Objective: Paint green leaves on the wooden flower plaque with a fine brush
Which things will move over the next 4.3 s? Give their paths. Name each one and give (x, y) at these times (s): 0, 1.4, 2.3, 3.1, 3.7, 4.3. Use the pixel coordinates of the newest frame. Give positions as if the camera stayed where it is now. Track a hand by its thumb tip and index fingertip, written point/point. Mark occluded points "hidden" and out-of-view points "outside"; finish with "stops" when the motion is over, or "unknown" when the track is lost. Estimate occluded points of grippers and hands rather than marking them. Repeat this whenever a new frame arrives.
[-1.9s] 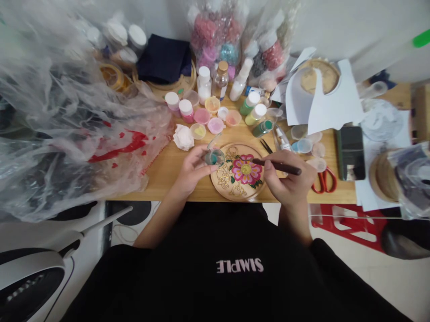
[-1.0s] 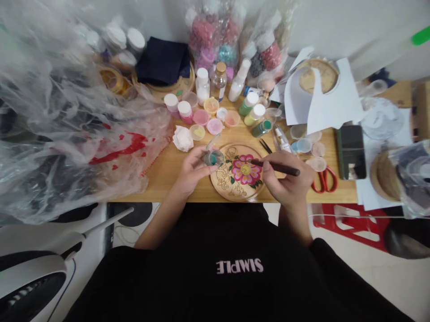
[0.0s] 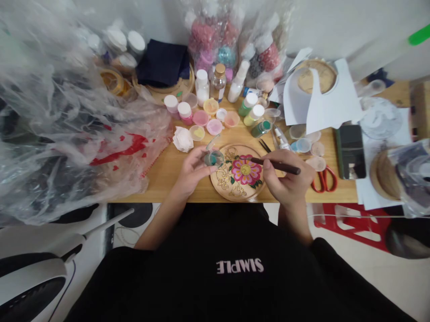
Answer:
dark-handled fine painting tool: (271, 164) (296, 151) (254, 144) (258, 142) (259, 137) (256, 141)
left hand: (217, 169)/(212, 151) (216, 167)/(211, 151) (218, 163)/(216, 146) (216, 163)/(213, 146) (216, 160)/(212, 145) (214, 157)/(212, 145)
right hand: (265, 161)/(261, 163) (293, 144)/(286, 149) (264, 134)/(250, 141) (266, 132)/(255, 137) (266, 127)/(257, 135) (265, 128)/(256, 138)

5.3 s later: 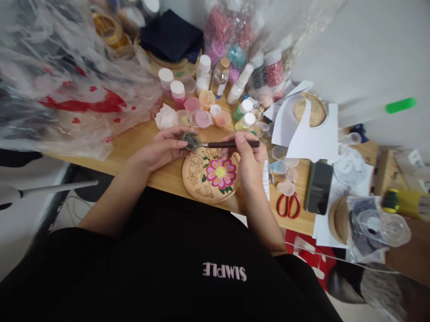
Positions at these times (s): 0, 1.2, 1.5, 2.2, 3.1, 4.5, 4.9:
dark-handled fine painting tool: (228, 144) (227, 144) (228, 144) (223, 144) (214, 150) (223, 141) (231, 136)
small cup of green paint: (191, 140) (191, 140) (190, 140) (188, 149) (179, 165) (184, 141) (195, 136)
left hand: (190, 144)/(195, 135) (190, 143)/(195, 134) (189, 142)/(195, 133) (187, 153)/(193, 142) (177, 159)/(183, 159) (179, 133)/(188, 134) (193, 129)/(199, 129)
right hand: (239, 132)/(226, 143) (239, 131)/(224, 142) (237, 133)/(223, 142) (231, 133)/(221, 144) (217, 139)/(213, 146) (227, 132)/(222, 145) (240, 127)/(230, 136)

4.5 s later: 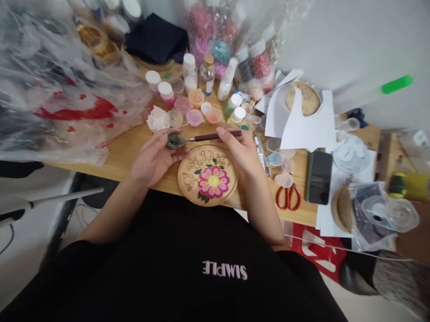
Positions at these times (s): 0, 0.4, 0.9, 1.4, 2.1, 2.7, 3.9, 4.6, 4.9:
dark-handled fine painting tool: (213, 137) (221, 132) (234, 129) (231, 132) (212, 140) (227, 134) (227, 131) (234, 131) (232, 131)
small cup of green paint: (175, 140) (185, 134) (197, 133) (193, 138) (179, 154) (193, 146) (189, 131) (190, 133) (191, 135)
left hand: (169, 133)/(179, 133) (183, 128)/(189, 127) (195, 124)/(202, 125) (192, 132)/(198, 130) (174, 148)/(183, 145) (190, 143)/(196, 138) (189, 128)/(191, 123) (193, 134)/(194, 126) (195, 138)/(194, 128)
right hand: (215, 128)/(213, 141) (228, 121)/(221, 131) (240, 113)/(230, 128) (235, 117)/(226, 131) (212, 130)/(205, 144) (226, 118)/(215, 132) (227, 126)/(222, 127) (237, 119)/(229, 130) (234, 119)/(226, 131)

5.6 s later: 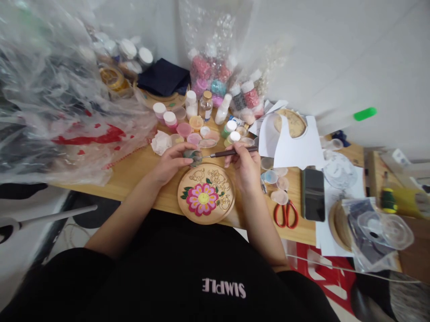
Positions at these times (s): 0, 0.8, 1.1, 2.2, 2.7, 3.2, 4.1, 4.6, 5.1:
left hand: (194, 162)/(195, 150) (192, 156)/(195, 150) (192, 156)/(195, 150) (193, 158)/(197, 151) (194, 158)/(197, 151) (196, 161)/(198, 152) (199, 170)/(193, 151) (196, 166)/(190, 148) (192, 162)/(190, 146)
right hand: (234, 140)/(229, 150) (237, 139)/(233, 149) (240, 140)/(234, 150) (233, 144)/(227, 154) (231, 144)/(225, 154) (232, 142)/(226, 154) (229, 146)/(225, 154) (239, 138)/(234, 150) (246, 144)/(242, 152)

